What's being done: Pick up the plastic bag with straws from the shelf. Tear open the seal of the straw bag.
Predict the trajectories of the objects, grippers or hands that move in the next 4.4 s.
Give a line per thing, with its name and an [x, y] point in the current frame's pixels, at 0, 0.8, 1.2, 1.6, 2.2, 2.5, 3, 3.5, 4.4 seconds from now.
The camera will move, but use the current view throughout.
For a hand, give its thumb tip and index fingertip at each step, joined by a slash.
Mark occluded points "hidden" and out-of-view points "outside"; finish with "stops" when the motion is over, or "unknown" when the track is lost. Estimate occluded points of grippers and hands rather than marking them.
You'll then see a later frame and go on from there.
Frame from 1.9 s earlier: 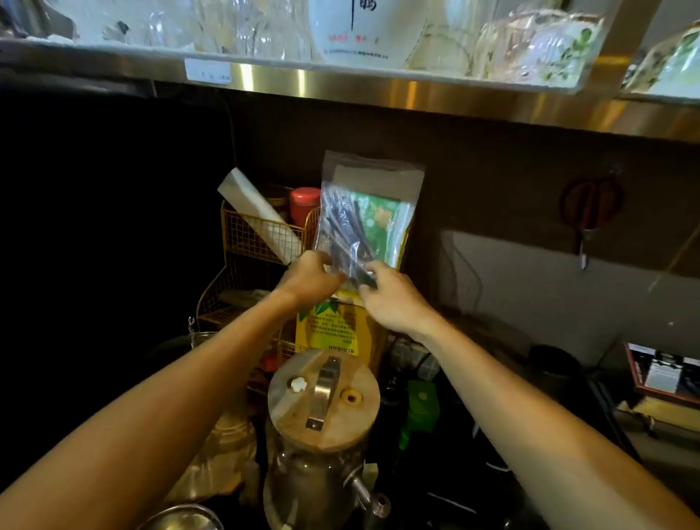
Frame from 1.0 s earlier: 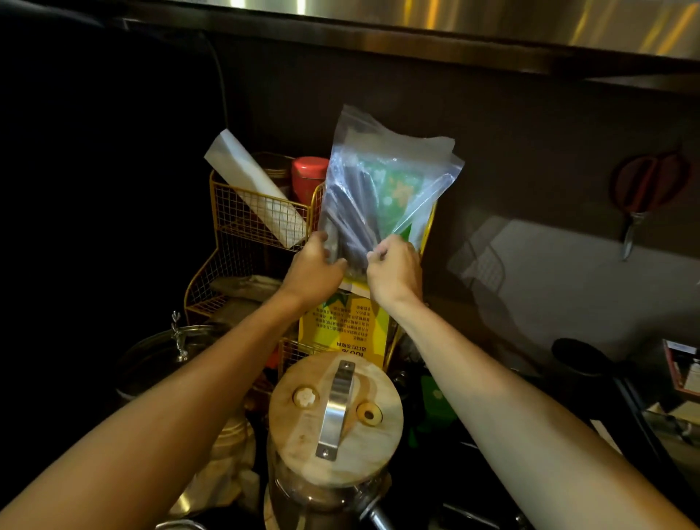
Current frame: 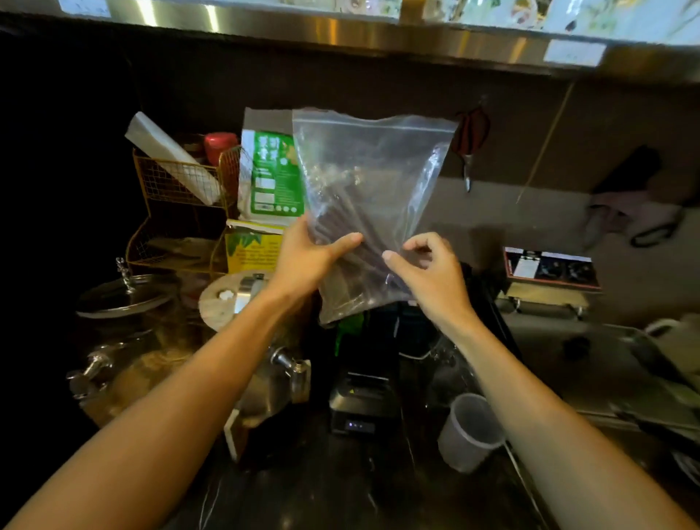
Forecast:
clear plastic zip bag: [366, 208] [463, 414] [450, 476] [453, 482] [459, 490] [465, 508] [479, 501] [478, 505] [478, 509]
bunch of wrapped brown straws: [352, 246] [443, 437] [430, 499] [438, 508] [454, 514] outside hidden hidden [467, 525]
left hand: [361, 245]/[350, 236] [440, 441]/[433, 417] [427, 506]/[420, 472] [420, 450]/[419, 433] [439, 429]/[445, 434] [453, 458]/[464, 461] [481, 480]/[486, 480] [479, 477]/[484, 482] [466, 468]/[473, 481]
right hand: [390, 256]/[408, 251] [495, 439]/[492, 448] [493, 494]/[485, 495] [491, 499]/[487, 492] [491, 445]/[475, 468] [480, 454]/[472, 467] [484, 460]/[484, 484] [487, 462]/[483, 482] [498, 493]/[498, 507]

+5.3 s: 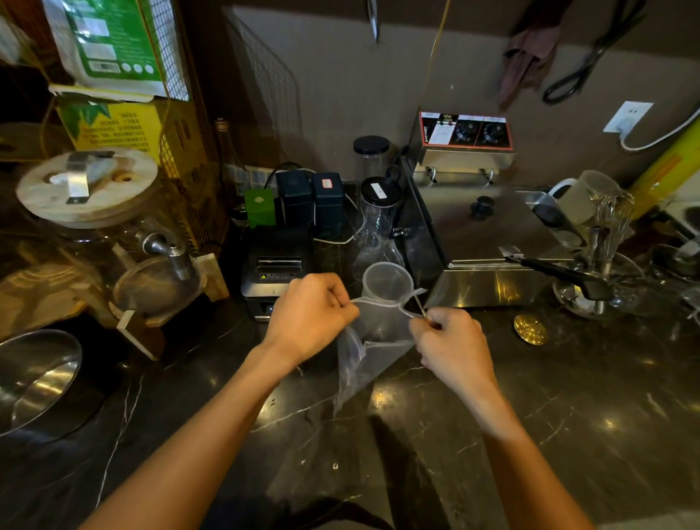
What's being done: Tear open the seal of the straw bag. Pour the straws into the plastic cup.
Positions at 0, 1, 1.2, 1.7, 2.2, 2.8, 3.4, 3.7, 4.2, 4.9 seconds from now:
clear plastic zip bag: [374, 341] [364, 333] [364, 338] [409, 297] [457, 271] [459, 256] [450, 240] [448, 235] [442, 223] [433, 213]
bunch of wrapped brown straws: [366, 352] [357, 352] [363, 351] [416, 331] [485, 302] [475, 274] [471, 255] [466, 250] [451, 239] [429, 242]
left hand: [349, 306]/[348, 307] [332, 298]/[345, 292] [337, 305]/[352, 303] [364, 246]/[376, 239] [387, 227]/[392, 231] [371, 242]/[376, 238] [368, 254]/[372, 253] [369, 257]/[373, 258] [366, 257]/[372, 260] [361, 260]/[367, 262]
right hand: [414, 321]/[419, 344] [408, 355]/[414, 344] [393, 366]/[399, 352] [430, 343]/[421, 332] [516, 311]/[510, 305] [532, 267]/[528, 261] [532, 229]/[526, 222] [527, 217]/[521, 211] [517, 191]/[509, 188] [501, 168]/[495, 167]

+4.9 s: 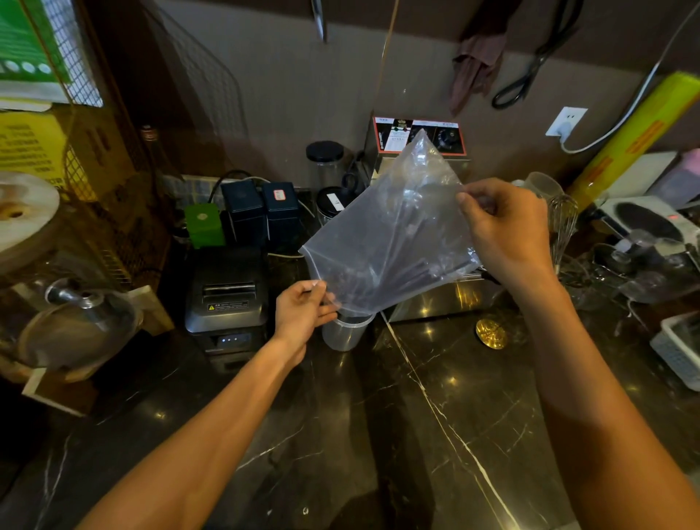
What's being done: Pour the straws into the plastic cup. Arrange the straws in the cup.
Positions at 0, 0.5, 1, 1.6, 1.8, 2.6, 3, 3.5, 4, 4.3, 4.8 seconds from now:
clear plastic zip bag: [394, 235] [384, 226] [375, 226] [363, 227] [361, 211] [371, 162] [371, 189] [345, 346] [413, 396] [445, 405] [464, 400]
bunch of wrapped brown straws: [392, 262] [354, 282] [348, 285] [341, 290] [348, 294] stops
left hand: [321, 284]/[328, 285] [321, 287]/[328, 294] [314, 290]/[323, 296] [309, 293]/[320, 300] [315, 289]/[323, 295] [306, 258]/[315, 254] [285, 260]/[292, 252] [270, 360]/[279, 353] [352, 408]/[353, 399] [385, 407]/[387, 404] [414, 390]/[407, 393]
right hand: [462, 191]/[455, 189] [442, 177]/[436, 180] [441, 207]/[427, 189] [446, 216]/[428, 180] [449, 183]/[446, 146] [488, 128]/[484, 105] [485, 196]/[491, 171] [435, 350]/[432, 347] [495, 411]/[491, 411] [518, 425]/[514, 417] [530, 420]/[528, 412]

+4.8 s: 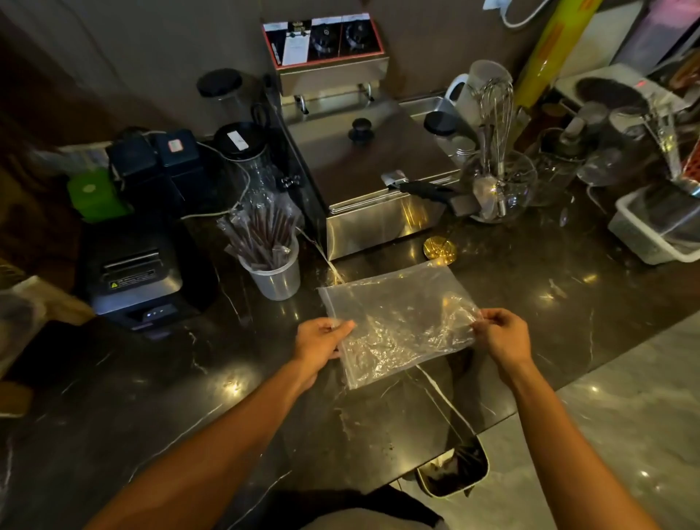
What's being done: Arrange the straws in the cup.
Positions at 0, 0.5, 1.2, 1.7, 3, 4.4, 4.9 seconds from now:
clear plastic zip bag: [402, 322] [387, 322] stops
bunch of wrapped brown straws: [262, 235] [262, 235] [258, 239] [240, 295] [234, 307] [241, 301] [243, 298]
translucent plastic cup: [275, 272] [275, 272] [264, 279] [247, 337] [237, 339] stops
left hand: [352, 324]/[349, 327] [289, 289]/[279, 300] [261, 272]/[248, 246] [238, 322]/[225, 302] [227, 303]/[225, 301] [230, 302]/[235, 281] [224, 309]/[223, 292]
right hand: [477, 328]/[474, 320] [396, 282]/[391, 278] [270, 282]/[278, 249] [272, 337]/[267, 300] [241, 306]/[235, 295] [249, 295]/[245, 280] [280, 306]/[271, 295]

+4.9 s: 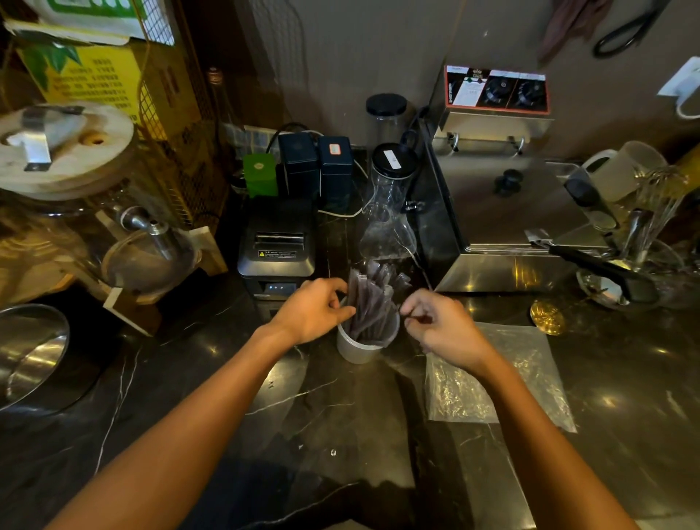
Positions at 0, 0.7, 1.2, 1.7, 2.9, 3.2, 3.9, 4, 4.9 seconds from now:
left hand: [353, 307]/[353, 291] [368, 308]/[363, 287] [351, 304]/[338, 271] [372, 328]/[377, 330] [375, 314]/[374, 307] [358, 298]/[356, 267] [359, 304]/[360, 300] [364, 297]/[363, 292] [354, 305]/[354, 288]
right hand: [407, 322]/[402, 309] [382, 347]/[370, 324] [375, 305]/[370, 311] [439, 238]/[429, 242] [388, 301]/[403, 287] [382, 300]/[386, 293] [372, 294]/[367, 286] [372, 292]/[366, 285] [380, 294]/[397, 267]

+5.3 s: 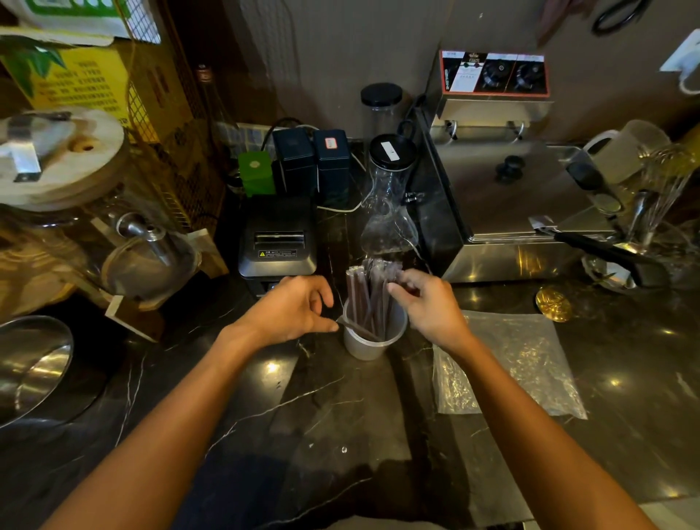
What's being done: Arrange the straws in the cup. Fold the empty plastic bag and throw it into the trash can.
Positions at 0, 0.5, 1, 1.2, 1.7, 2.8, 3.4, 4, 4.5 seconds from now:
bunch of wrapped brown straws: [372, 301] [375, 300] [377, 299] [372, 297] [374, 297] [384, 257] [389, 225] stops
translucent plastic cup: [372, 335] [372, 335] [372, 335] [372, 335] [371, 335] [380, 295] [387, 260] stops
left hand: [337, 328]/[334, 306] [373, 295]/[369, 292] [371, 277]/[362, 267] [350, 287]/[339, 278] [350, 304]/[347, 297] [360, 264]/[359, 263] [367, 240]/[364, 236] [433, 329]/[422, 331] [468, 373]/[462, 378]
right hand: [387, 285]/[385, 286] [402, 299]/[404, 285] [389, 293]/[393, 300] [389, 294]/[396, 304] [395, 303]/[402, 307] [414, 266]/[410, 266] [417, 242]/[412, 238] [457, 355]/[454, 342] [486, 439]/[487, 387]

